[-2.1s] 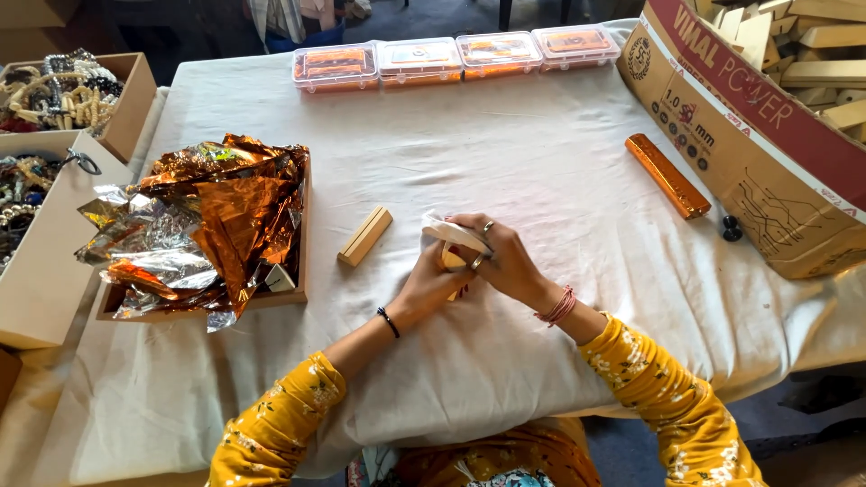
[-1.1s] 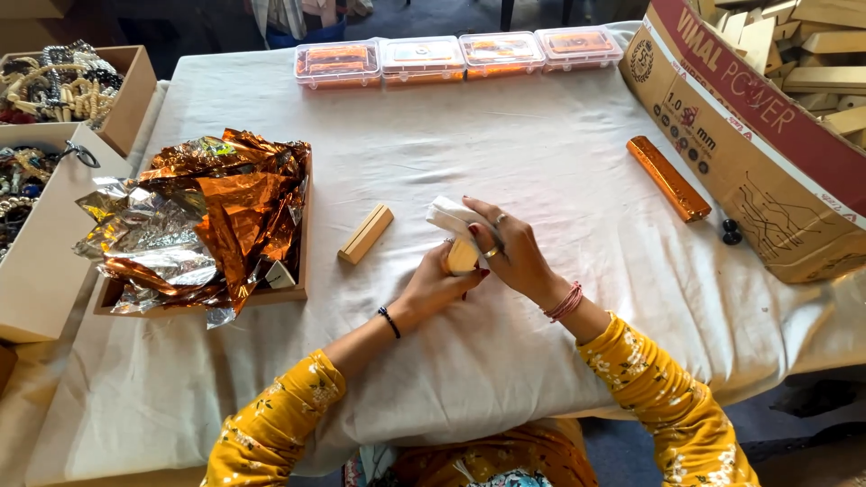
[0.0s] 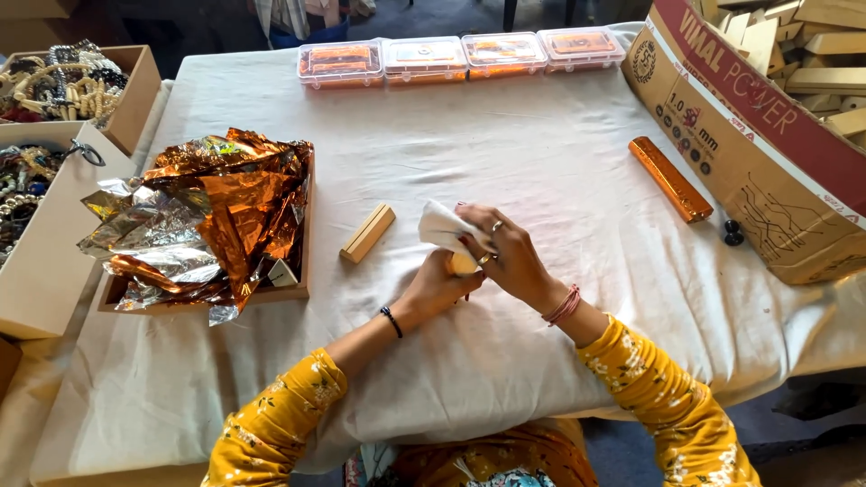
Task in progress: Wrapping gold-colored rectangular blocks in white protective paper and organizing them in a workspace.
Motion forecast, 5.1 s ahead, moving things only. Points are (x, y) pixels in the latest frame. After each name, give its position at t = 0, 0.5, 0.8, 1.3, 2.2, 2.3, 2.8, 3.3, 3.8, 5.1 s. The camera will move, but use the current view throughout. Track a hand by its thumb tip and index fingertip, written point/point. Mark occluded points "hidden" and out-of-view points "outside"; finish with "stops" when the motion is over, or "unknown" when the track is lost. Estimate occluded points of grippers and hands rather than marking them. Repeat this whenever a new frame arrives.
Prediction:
gold rectangular block: (463, 262) (461, 260) (463, 260) (464, 256) (452, 253) (457, 238) (449, 240) (452, 250) (457, 244) (459, 244)
white paper sheet: (448, 227) (449, 227) (452, 226) (453, 222) (455, 219) (438, 233) (437, 229) (446, 224) (459, 206) (471, 207)
left hand: (483, 276)/(478, 266) (478, 275)/(474, 266) (480, 278)/(477, 268) (480, 275)/(476, 264) (439, 234)/(457, 248) (429, 230)/(453, 248) (424, 226)/(450, 239) (439, 235)/(454, 258) (440, 229)/(461, 249) (447, 235)/(457, 243)
right hand: (463, 238)/(461, 208) (470, 233)/(466, 206) (475, 234)/(463, 210) (472, 230)/(467, 211) (468, 238)/(465, 195) (455, 260)/(444, 217) (449, 262)/(440, 220) (474, 242)/(450, 213) (468, 242)/(452, 211) (476, 234)/(465, 213)

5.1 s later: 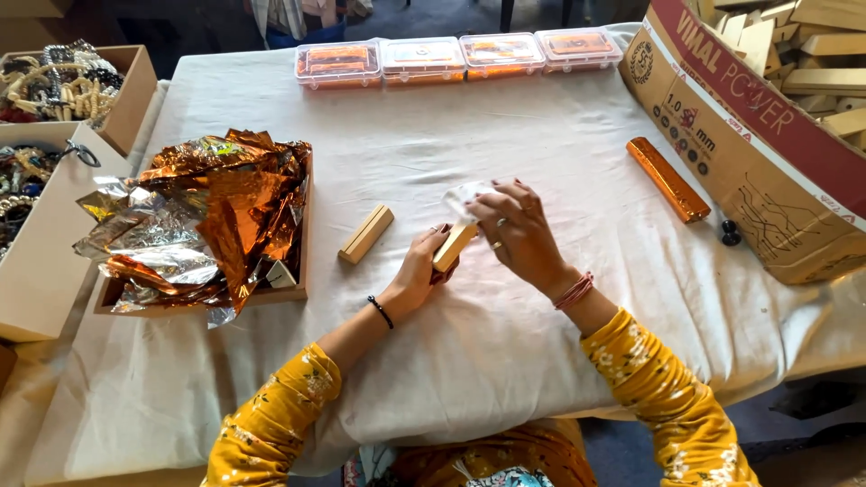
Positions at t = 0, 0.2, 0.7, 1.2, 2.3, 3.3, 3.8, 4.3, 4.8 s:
gold rectangular block: (457, 239) (464, 226) (462, 222) (447, 246) (444, 234) (453, 218) (455, 217) (454, 221) (453, 237)
white paper sheet: (470, 202) (438, 228) (436, 228) (448, 220) (463, 207) (444, 235) (441, 235) (447, 220) (470, 206)
left hand: (445, 229)/(455, 238) (440, 233)/(448, 236) (436, 229)/(448, 235) (439, 231)/(446, 239) (428, 214)/(445, 237) (435, 219)/(461, 228) (441, 217)/(463, 228) (434, 216)/(457, 232) (442, 223)/(461, 231)
right hand: (475, 229)/(463, 208) (451, 258)/(437, 244) (450, 262)/(434, 245) (461, 248)/(447, 236) (467, 241)/(459, 229) (451, 268)/(440, 255) (447, 268)/(434, 257) (454, 250)/(443, 242) (470, 241)/(461, 229)

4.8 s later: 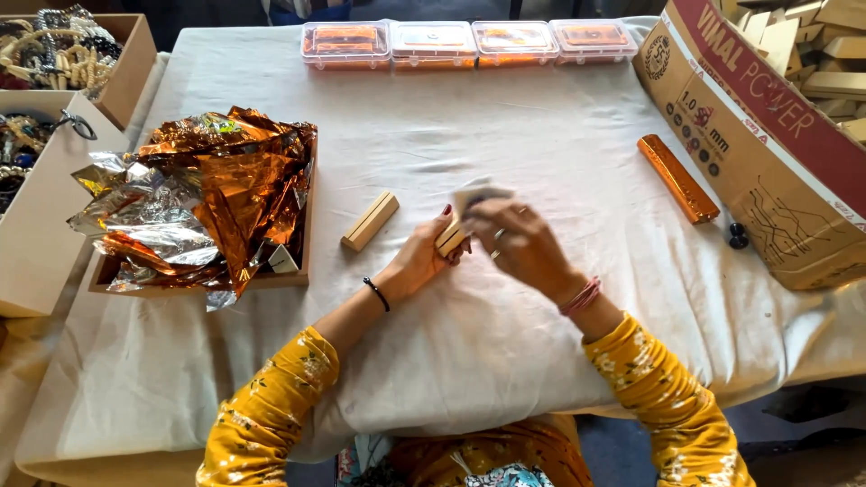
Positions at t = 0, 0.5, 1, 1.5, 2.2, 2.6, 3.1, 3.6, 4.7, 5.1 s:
white paper sheet: (478, 200) (473, 189) (482, 188) (473, 194) (458, 217) (450, 228) (465, 213) (473, 200) (470, 207) (487, 193)
right hand: (477, 236)/(468, 224) (470, 240)/(461, 216) (496, 225)/(473, 206) (488, 236)/(468, 219) (475, 252)/(460, 244) (466, 263)/(448, 253) (472, 248)/(460, 235) (482, 238)/(465, 224) (479, 249)/(462, 236) (488, 232)/(473, 218)

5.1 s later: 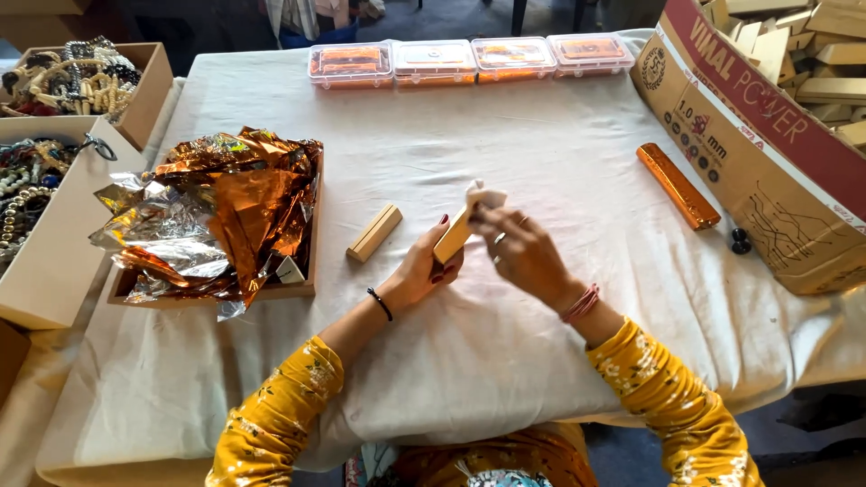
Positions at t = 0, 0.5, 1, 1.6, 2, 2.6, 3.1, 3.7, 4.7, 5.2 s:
gold rectangular block: (456, 233) (450, 238) (449, 234) (452, 242) (455, 241) (465, 247) (462, 248) (471, 235) (453, 241) (465, 255)
white paper sheet: (484, 200) (467, 214) (465, 216) (470, 207) (475, 212) (480, 203) (479, 208) (457, 234) (473, 208) (459, 219)
left hand: (444, 221)/(466, 241) (439, 218)/(451, 250) (436, 221)/(453, 245) (443, 224)/(462, 242) (446, 224)/(457, 257) (453, 235)/(466, 255) (453, 236)/(456, 258) (453, 240)/(456, 256) (445, 228)/(454, 242) (457, 239)/(470, 228)
right hand: (486, 238)/(472, 225) (475, 254)/(455, 236) (467, 260)/(447, 240) (486, 248)/(462, 230) (488, 246)/(466, 237) (480, 241)/(469, 224) (481, 242)/(469, 227) (461, 265)/(446, 254) (477, 247)/(460, 233) (484, 239)/(470, 234)

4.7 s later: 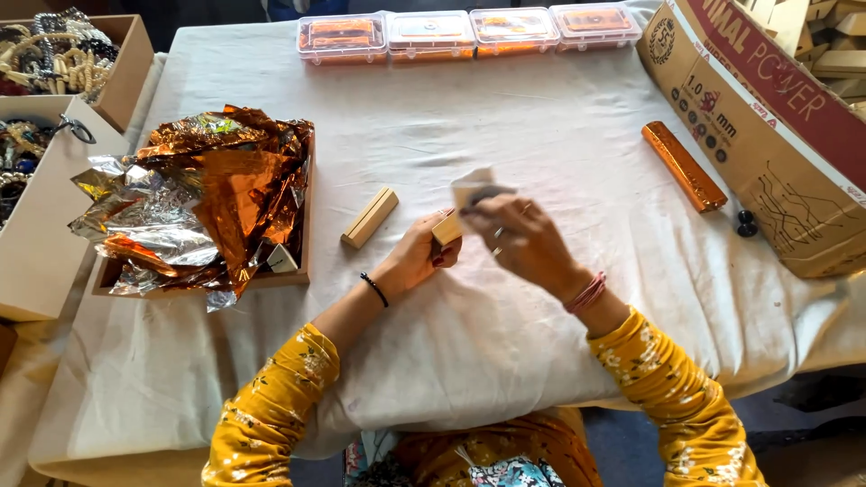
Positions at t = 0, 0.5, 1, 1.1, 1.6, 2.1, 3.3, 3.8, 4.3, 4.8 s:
gold rectangular block: (455, 225) (467, 240) (449, 207) (451, 213) (461, 216) (465, 217) (484, 217) (458, 219) (460, 205) (457, 229)
white paper sheet: (476, 191) (461, 202) (487, 209) (487, 219) (480, 227) (492, 208) (508, 192) (479, 198) (490, 211) (494, 210)
left hand: (447, 211)/(455, 226) (459, 222)/(473, 211) (451, 206)/(451, 193) (450, 204)/(455, 200) (435, 193)/(448, 207) (441, 195)/(453, 214) (462, 215)/(481, 222) (459, 213)/(451, 177) (448, 205)/(445, 193) (466, 216)/(476, 215)
right hand: (480, 232)/(463, 217) (487, 223)/(473, 218) (492, 222)/(485, 199) (486, 227)/(481, 198) (487, 224)/(473, 211) (505, 201)/(487, 205) (526, 185)/(505, 205) (484, 225)/(477, 185) (491, 232)/(485, 189) (500, 223)/(485, 189)

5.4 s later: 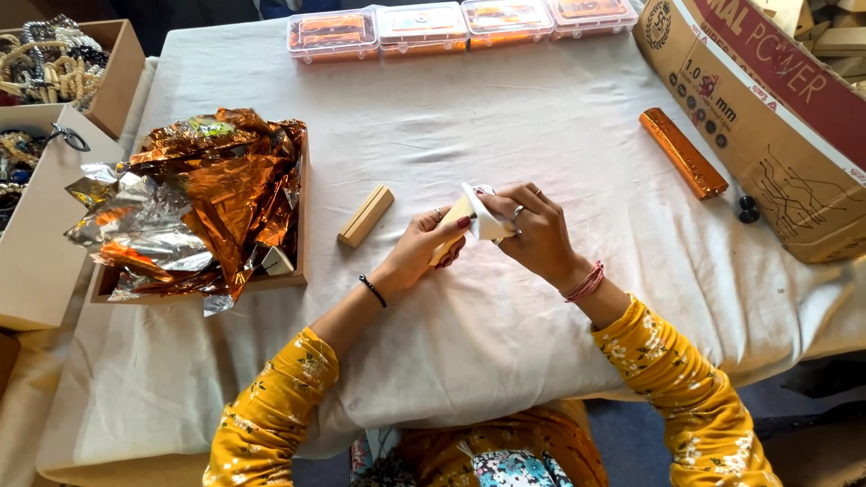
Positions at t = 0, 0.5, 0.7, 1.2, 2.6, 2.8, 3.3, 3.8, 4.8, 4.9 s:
white paper sheet: (486, 214) (486, 209) (486, 211) (486, 214) (487, 215) (487, 214) (472, 240) (461, 216) (463, 232) (457, 228)
left hand: (464, 219)/(474, 222) (465, 217)/(473, 224) (465, 219)/(465, 231) (466, 218)/(462, 236) (470, 220)/(461, 238) (471, 220)/(461, 239) (446, 205)/(462, 226) (405, 190)/(456, 185) (417, 189)/(461, 195) (424, 195)/(461, 195)
right hand: (494, 224)/(480, 193) (485, 225)/(480, 193) (490, 224)/(478, 193) (492, 225)/(478, 191) (491, 229)/(478, 194) (486, 230)/(478, 192) (473, 248)/(455, 212) (458, 263)/(442, 215) (468, 244)/(453, 211) (459, 253)/(440, 229)

